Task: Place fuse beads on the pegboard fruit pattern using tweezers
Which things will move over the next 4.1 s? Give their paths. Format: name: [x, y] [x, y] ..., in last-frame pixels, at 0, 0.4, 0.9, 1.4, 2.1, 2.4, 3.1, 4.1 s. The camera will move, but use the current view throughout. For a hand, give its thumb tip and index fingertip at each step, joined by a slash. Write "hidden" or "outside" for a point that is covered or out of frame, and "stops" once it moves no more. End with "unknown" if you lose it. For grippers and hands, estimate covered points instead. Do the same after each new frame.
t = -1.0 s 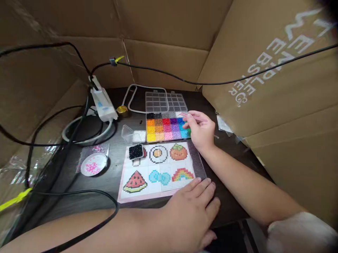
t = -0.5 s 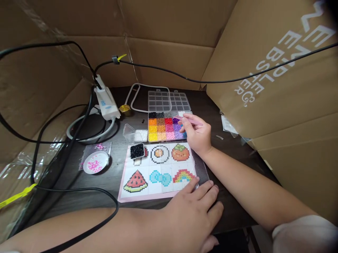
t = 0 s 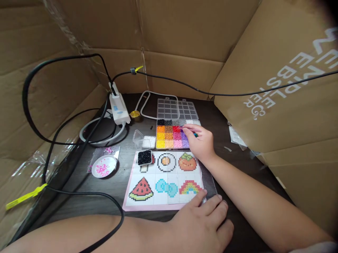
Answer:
left hand: [231, 249]/[231, 222] [228, 239]/[230, 222] [231, 248]/[231, 222] outside/[231, 222] outside/[231, 222] stops

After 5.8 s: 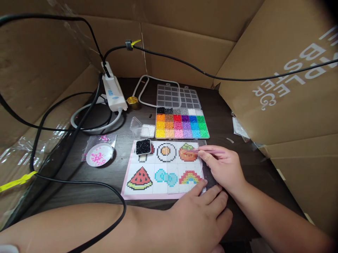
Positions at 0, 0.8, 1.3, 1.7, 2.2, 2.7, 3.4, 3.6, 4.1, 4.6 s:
pink tweezers: [206, 151] [206, 151] [206, 151] [208, 150] [210, 116] [194, 117] [193, 118] [193, 118] [195, 116] [214, 150]
left hand: [228, 250]/[229, 211] [228, 249]/[228, 211] [228, 249]/[229, 212] [227, 249]/[229, 212] [229, 244]/[227, 210] [227, 224]/[228, 210] [228, 226]/[228, 210] [226, 225]/[227, 210] [226, 226]/[228, 211] [226, 250]/[229, 211]
right hand: [200, 151]/[198, 150] [200, 151]/[197, 150] [200, 151]/[197, 150] [200, 149]/[198, 148] [200, 114]/[201, 114] [185, 116]/[186, 117] [186, 116]/[186, 117] [185, 116]/[186, 117] [188, 114]/[189, 115] [206, 147]/[203, 147]

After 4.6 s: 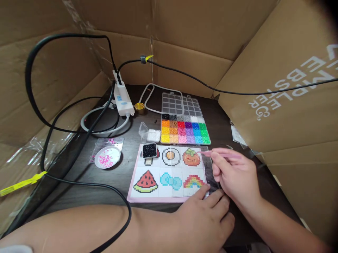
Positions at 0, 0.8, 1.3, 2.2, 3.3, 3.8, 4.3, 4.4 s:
pink tweezers: [218, 154] [211, 156] [210, 156] [206, 123] [199, 123] stops
left hand: outside/[231, 215] outside/[230, 213] outside/[230, 213] outside/[232, 216] [234, 248]/[232, 214] stops
right hand: [211, 151]/[207, 151] [204, 154]/[202, 155] [203, 154]/[202, 156] [200, 120]/[199, 120] [194, 122]/[193, 122] [191, 123]/[191, 123] stops

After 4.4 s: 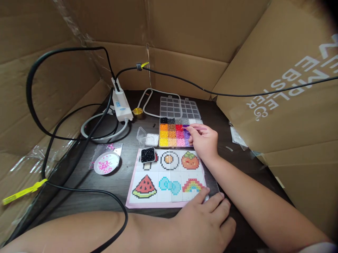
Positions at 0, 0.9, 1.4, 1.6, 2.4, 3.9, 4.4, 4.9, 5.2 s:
pink tweezers: [195, 128] [206, 127] [227, 155] [218, 156] [213, 158] [217, 145] [219, 146] [215, 153] [211, 154]
right hand: [188, 127]/[188, 126] [199, 124]/[199, 124] [219, 151]/[218, 151] [212, 154]/[210, 153] [204, 157]/[202, 158] [222, 140]/[218, 142] [217, 144]/[214, 145] [205, 151]/[202, 153] [204, 153]/[202, 155]

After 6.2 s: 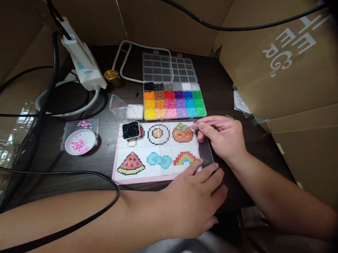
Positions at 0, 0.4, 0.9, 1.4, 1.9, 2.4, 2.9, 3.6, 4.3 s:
right hand: [198, 122]/[195, 127] [198, 122]/[197, 127] [198, 123]/[196, 128] [199, 124]/[197, 127] [193, 127]/[192, 128] [193, 126]/[192, 128] [196, 125]/[194, 128] [197, 125]/[197, 134] [196, 125]/[195, 128]

